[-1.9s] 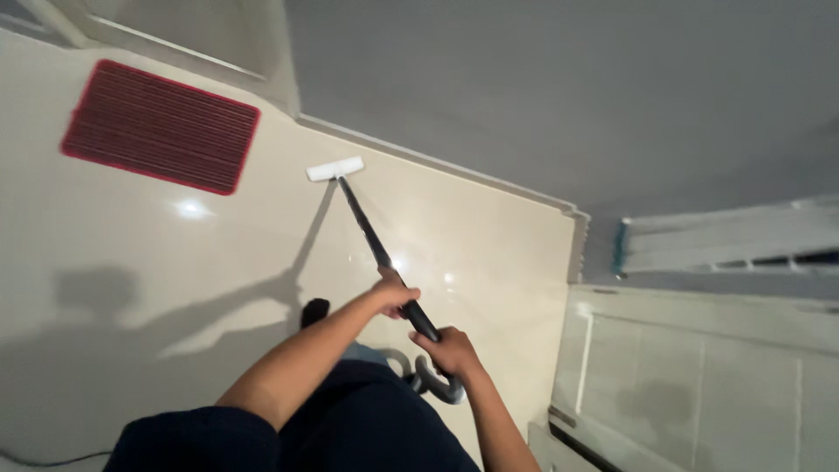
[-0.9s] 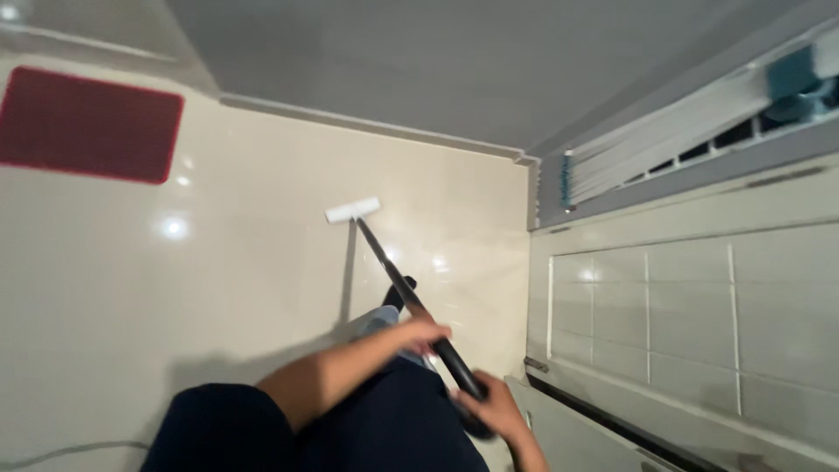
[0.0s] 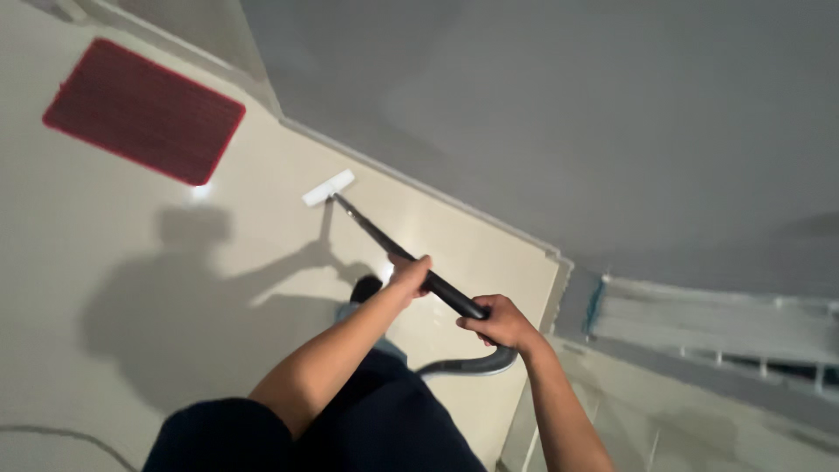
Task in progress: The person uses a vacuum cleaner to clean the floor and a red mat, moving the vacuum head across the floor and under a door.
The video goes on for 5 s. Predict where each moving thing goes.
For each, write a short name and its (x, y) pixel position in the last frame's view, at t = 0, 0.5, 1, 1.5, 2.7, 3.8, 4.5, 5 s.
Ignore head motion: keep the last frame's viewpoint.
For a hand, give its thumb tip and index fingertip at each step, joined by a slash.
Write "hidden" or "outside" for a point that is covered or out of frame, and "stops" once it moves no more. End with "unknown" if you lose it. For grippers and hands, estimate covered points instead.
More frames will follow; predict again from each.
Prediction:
black vacuum cleaner wand with white floor head: (393, 250) (342, 208) (388, 226) (557, 304) outside outside (512, 407) outside
left hand: (432, 261)/(418, 260) (369, 210)/(345, 213) (406, 231)/(381, 233) (585, 322)/(545, 310) outside outside (487, 439)/(495, 433) outside
right hand: (460, 325)/(468, 327) (407, 262)/(419, 263) (465, 294)/(471, 291) (642, 424)/(646, 429) outside outside outside outside

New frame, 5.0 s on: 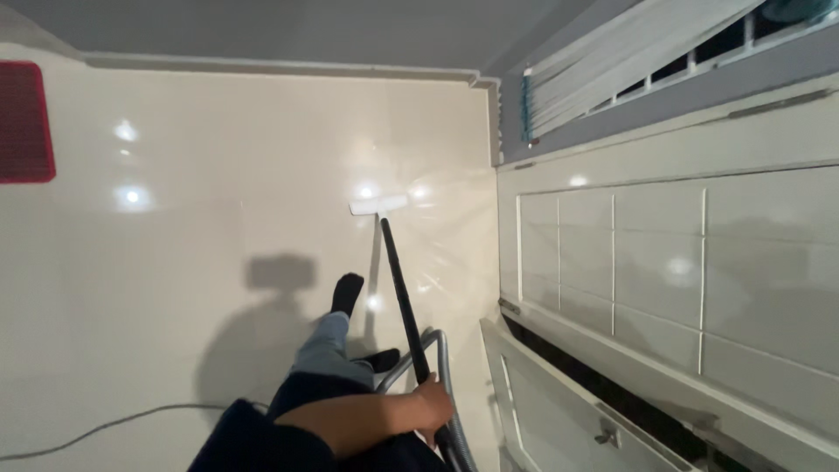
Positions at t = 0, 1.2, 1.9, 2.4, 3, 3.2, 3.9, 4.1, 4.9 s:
black vacuum cleaner wand with white floor head: (410, 328) (360, 270) (331, 301) (268, 273) (180, 246) (185, 246) (98, 219) (126, 237) (14, 156)
left hand: (426, 444)/(433, 414) (399, 340)/(402, 327) (370, 369)/(375, 350) (305, 326)/(312, 310) (235, 291)/(232, 271) (230, 307)/(230, 284) (154, 248)/(161, 240) (165, 281)/(177, 272) (70, 202)/(86, 200)
right hand: (437, 415)/(448, 425) (432, 369)/(446, 379) (386, 413)/(400, 422) (321, 372)/(342, 382) (249, 335)/(277, 350) (248, 325)/(277, 339) (146, 305)/(183, 315) (178, 335)/(211, 344) (32, 260)/(67, 286)

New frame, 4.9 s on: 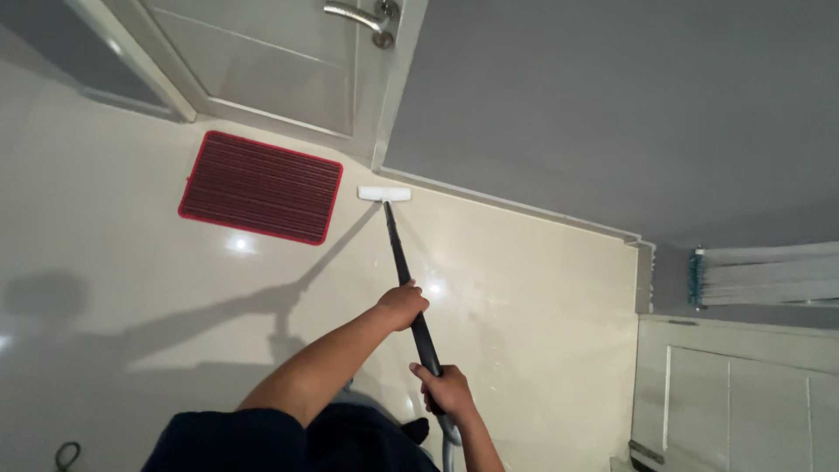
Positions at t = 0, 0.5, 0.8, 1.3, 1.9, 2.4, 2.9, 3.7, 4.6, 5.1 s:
black vacuum cleaner wand with white floor head: (404, 275) (400, 265) (399, 270) (397, 266) (402, 252) (406, 248) (420, 282) (444, 295) (468, 297) (477, 284)
left hand: (408, 312)/(416, 312) (405, 305)/(410, 304) (406, 313)/(411, 308) (403, 307)/(408, 299) (406, 283)/(412, 281) (410, 279)/(415, 278) (429, 324)/(433, 320) (451, 334)/(458, 327) (475, 329)/(481, 323) (470, 324)/(485, 305)
right hand: (415, 366)/(428, 393) (400, 351)/(410, 382) (400, 358)/(408, 385) (399, 349)/(406, 373) (399, 323)/(407, 348) (402, 318)/(411, 345) (425, 367)/(433, 394) (455, 378)/(464, 406) (483, 373)/(489, 393) (484, 343)/(490, 371)

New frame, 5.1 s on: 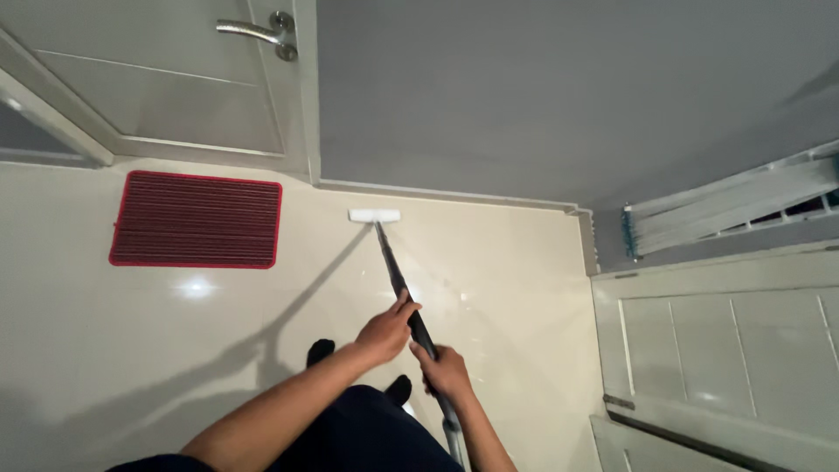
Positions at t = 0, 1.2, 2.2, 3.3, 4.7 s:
black vacuum cleaner wand with white floor head: (400, 286) (432, 275) (479, 281) (538, 277) (582, 278)
left hand: (401, 327)/(414, 305) (448, 296)/(416, 275) (498, 299)/(459, 281) (552, 287)/(514, 272) (590, 292)/(554, 278)
right hand: (412, 342)/(424, 368) (439, 323)/(447, 350) (500, 329)/(505, 360) (568, 316)/(578, 344) (613, 324)/(619, 350)

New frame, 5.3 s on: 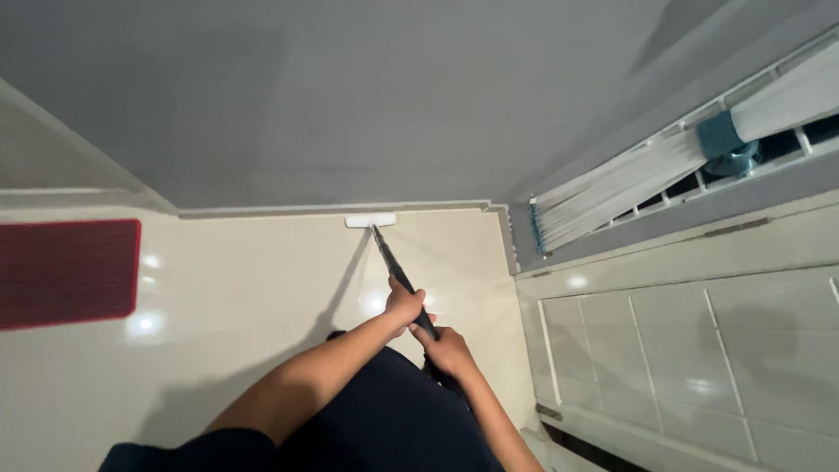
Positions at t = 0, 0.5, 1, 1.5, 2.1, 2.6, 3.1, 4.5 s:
black vacuum cleaner wand with white floor head: (399, 275) (435, 278) (477, 288) (498, 296) (513, 280) (540, 291) (570, 289) (580, 305)
left hand: (421, 292)/(389, 277) (454, 289)/(420, 274) (493, 298)/(462, 284) (512, 312)/(476, 295) (529, 297)/(492, 281) (555, 307)/(518, 286) (585, 307)/(545, 290) (597, 320)/(554, 305)
right hand: (411, 323)/(426, 352) (451, 321)/(467, 348) (496, 334)/(509, 358) (520, 348)/(533, 374) (539, 333)/(548, 359) (570, 332)/(580, 362) (606, 340)/(619, 366) (621, 356)/(633, 381)

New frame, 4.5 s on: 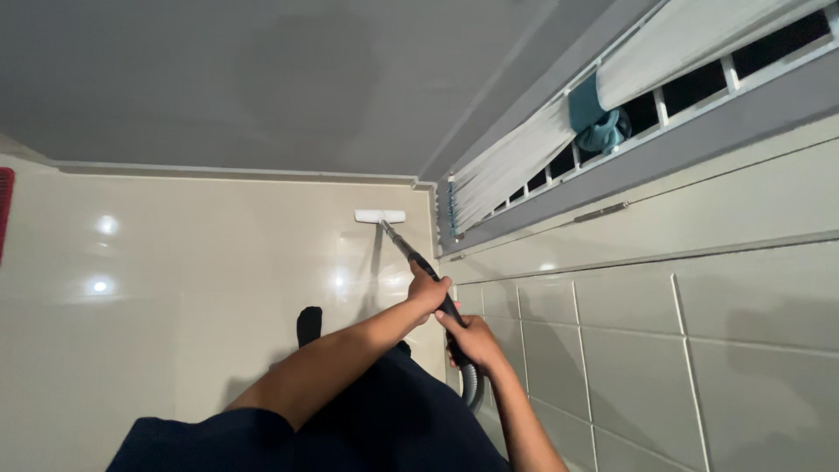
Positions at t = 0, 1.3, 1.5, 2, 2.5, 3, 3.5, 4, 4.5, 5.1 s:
black vacuum cleaner wand with white floor head: (421, 264) (374, 330) (370, 361) (356, 354) (308, 320) (259, 312) (228, 312) (185, 313) (152, 305) (137, 332)
left hand: (445, 281)/(412, 265) (417, 358)/(395, 366) (385, 436)/(394, 402) (372, 393)/(373, 392) (328, 361)/(334, 356) (283, 353)/(292, 347) (259, 356)/(268, 349) (222, 351)/(232, 343) (188, 346)/(193, 335) (173, 376)/(181, 364)
right hand: (438, 314)/(450, 340) (400, 410)/(410, 431) (400, 465)/outside (378, 458)/(392, 452) (336, 410)/(351, 425) (297, 395)/(315, 407) (274, 399)/(298, 403) (246, 392)/(271, 391) (201, 382)/(233, 382) (176, 419)/(202, 424)

